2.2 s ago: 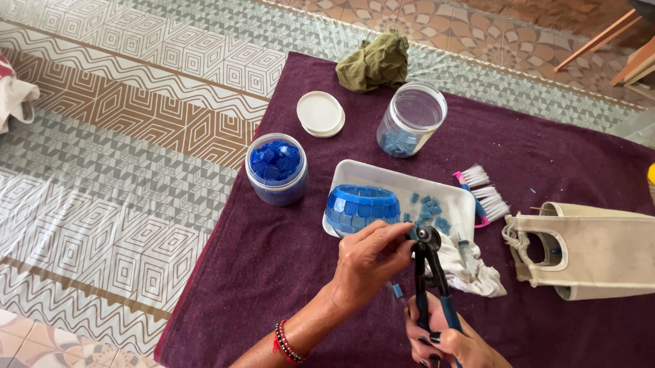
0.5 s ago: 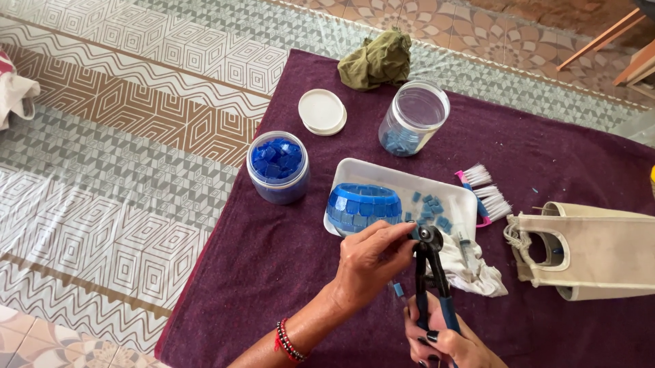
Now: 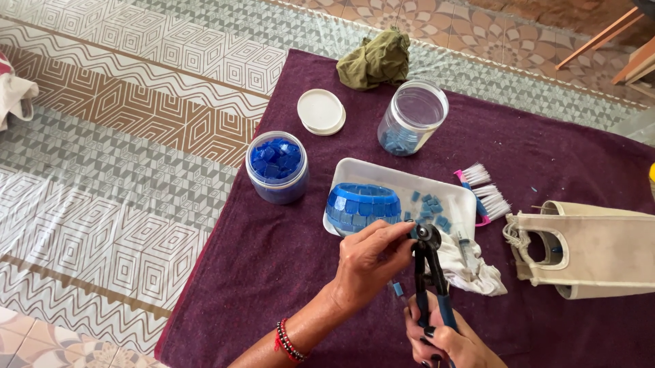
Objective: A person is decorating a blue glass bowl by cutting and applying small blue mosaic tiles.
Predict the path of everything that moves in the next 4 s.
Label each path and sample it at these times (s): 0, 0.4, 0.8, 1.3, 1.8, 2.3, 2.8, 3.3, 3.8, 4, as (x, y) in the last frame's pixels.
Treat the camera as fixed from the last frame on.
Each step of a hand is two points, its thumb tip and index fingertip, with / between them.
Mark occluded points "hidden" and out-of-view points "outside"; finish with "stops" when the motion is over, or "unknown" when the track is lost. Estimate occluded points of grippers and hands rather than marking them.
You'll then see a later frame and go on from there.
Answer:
black tile nippers with blue handles: (430, 273) (443, 266) (431, 272) (431, 274) (430, 276) (430, 275) (449, 264) (442, 265) (432, 272) (433, 273)
small blue mosaic tile: (413, 232) (411, 229) (401, 233) (402, 234) (401, 237) (400, 238) (410, 240) (410, 228) stops
left hand: (412, 240)/(411, 224) (400, 238)/(408, 224) (396, 238)/(401, 227) (402, 238)/(402, 230) (404, 241)/(399, 236) (394, 243)/(396, 237) (402, 242)/(399, 235) (408, 239)/(409, 222) stops
right hand: (427, 327)/(416, 323) (439, 326)/(423, 312) (439, 329)/(414, 311) (438, 327)/(412, 305) (443, 335)/(415, 305) (444, 326)/(421, 293) (452, 316)/(429, 297) (452, 313)/(425, 302) (440, 327)/(413, 304) (443, 325)/(413, 304)

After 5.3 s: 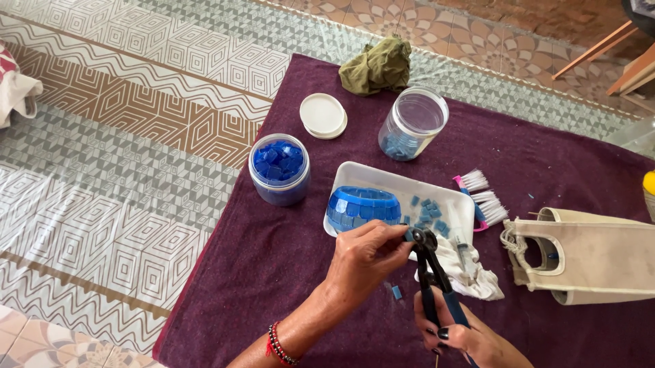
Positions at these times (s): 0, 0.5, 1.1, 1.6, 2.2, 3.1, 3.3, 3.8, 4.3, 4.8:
right hand: (445, 331)/(412, 308) (438, 328)/(414, 313) (439, 328)/(413, 312) (439, 328)/(414, 314) (447, 334)/(415, 316) (443, 330)/(416, 307) (445, 331)/(414, 314) (432, 326)/(417, 320) (444, 313)/(423, 305) (447, 315)/(428, 307)

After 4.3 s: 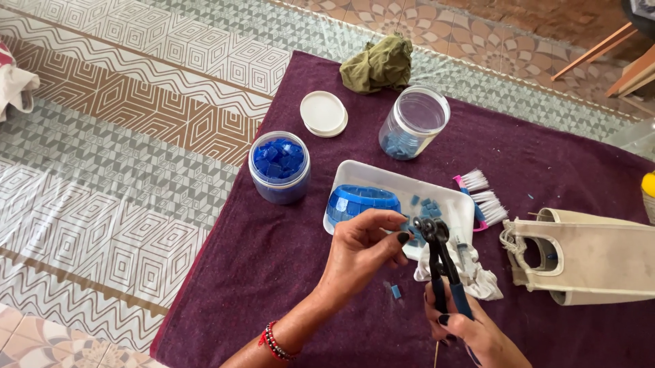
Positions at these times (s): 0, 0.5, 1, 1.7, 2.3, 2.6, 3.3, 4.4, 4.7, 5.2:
black tile nippers with blue handles: (442, 267) (439, 267) (432, 273) (429, 275) (428, 279) (426, 279) (360, 310) stops
small blue mosaic tile: (406, 226) (409, 228) (403, 233) (400, 237) (397, 240) (397, 243) (395, 226) (372, 256) (378, 235) (375, 231)
left hand: (406, 237)/(405, 223) (398, 235)/(410, 220) (400, 239)/(404, 227) (402, 238)/(399, 236) (392, 242)/(393, 242) (391, 243)/(393, 240) (390, 226)/(393, 225) (358, 255)/(361, 228) (364, 249)/(327, 206) (372, 241)/(337, 187)
right hand: (445, 312)/(424, 303) (448, 314)/(428, 306) (442, 319)/(417, 304) (438, 327)/(417, 294) (443, 328)/(423, 301) (444, 328)/(420, 302) (366, 341)/(389, 286) (380, 270)/(379, 261) (378, 244)/(380, 239) (374, 238)/(374, 235)

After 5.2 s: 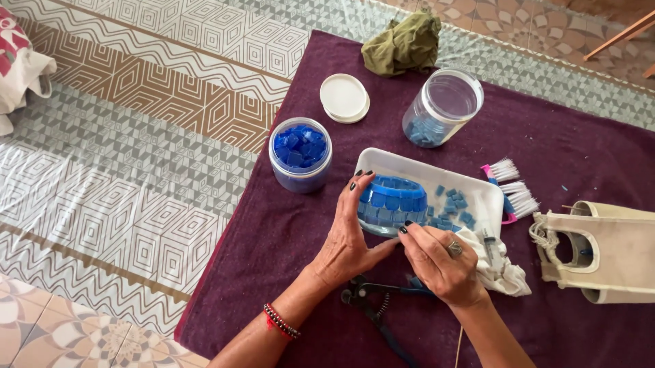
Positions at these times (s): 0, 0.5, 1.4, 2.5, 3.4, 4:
left hand: (399, 237)/(364, 181) (396, 234)/(365, 183) (396, 234)/(355, 179) (394, 234)/(353, 179) (399, 242)/(354, 172) (378, 228)/(358, 169)
right hand: (402, 234)/(401, 232) (400, 229)/(402, 230) (415, 245)/(407, 234) (420, 237)/(404, 232) (394, 235)/(470, 185) (423, 231)/(472, 170)

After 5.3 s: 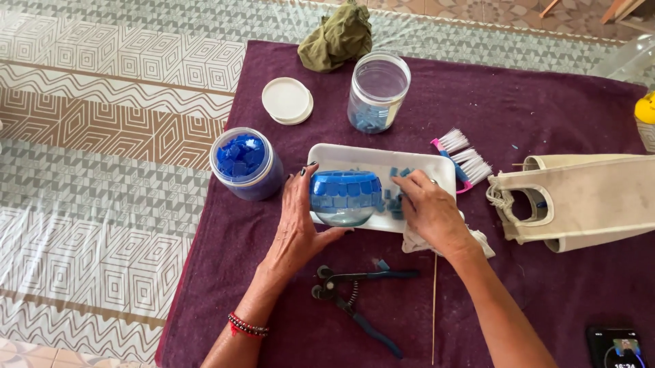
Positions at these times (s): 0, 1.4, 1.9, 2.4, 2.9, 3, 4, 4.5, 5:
left hand: (347, 228)/(306, 169) (374, 201)/(429, 169) (402, 242)/(413, 234) (408, 251)/(415, 254) (402, 251)/(414, 256) (407, 249)/(419, 250) (410, 238)/(422, 229) (410, 232)/(413, 205) (393, 215)/(397, 191)
right hand: (404, 199)/(393, 182) (434, 197)/(418, 198) (424, 234)/(426, 233) (408, 216)/(404, 197) (416, 216)/(417, 206) (418, 206)/(425, 199) (422, 199)/(412, 186) (429, 225)/(423, 199) (407, 262)/(414, 248)

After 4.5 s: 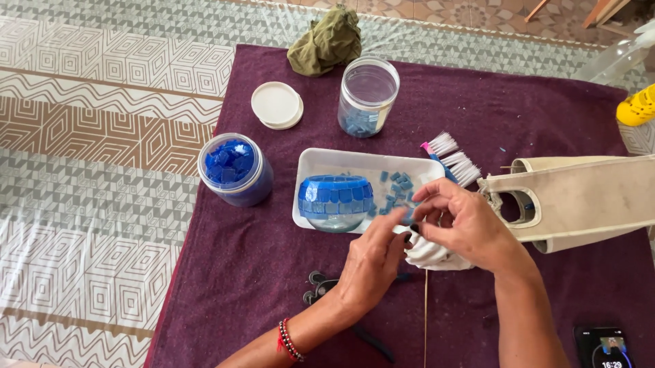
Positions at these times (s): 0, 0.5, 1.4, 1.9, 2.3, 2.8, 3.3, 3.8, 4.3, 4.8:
white rag: (436, 252) (436, 252) (437, 255) (455, 256) (454, 252) (456, 254) (455, 257) (453, 259) (456, 259) (455, 267)
clear plastic syringe: hidden hidden hidden hidden hidden (442, 206) (493, 165) (414, 166) (402, 175) (395, 175)
left hand: (401, 236)/(403, 210) (383, 221)/(387, 196) (401, 217)/(404, 209) (420, 251)/(440, 225) (433, 263)/(439, 267) (459, 286)/(444, 268) (433, 277)/(439, 284) (438, 278)/(442, 286) (436, 279)/(446, 280) (415, 254)/(425, 256)
right hand: (419, 229)/(413, 204) (398, 267)/(405, 253) (431, 239)/(428, 235) (460, 239)/(447, 232) (423, 214)/(426, 190) (436, 207)/(423, 191) (488, 174)/(490, 144) (444, 168)/(448, 163) (439, 177)/(440, 165) (411, 219)/(400, 214)

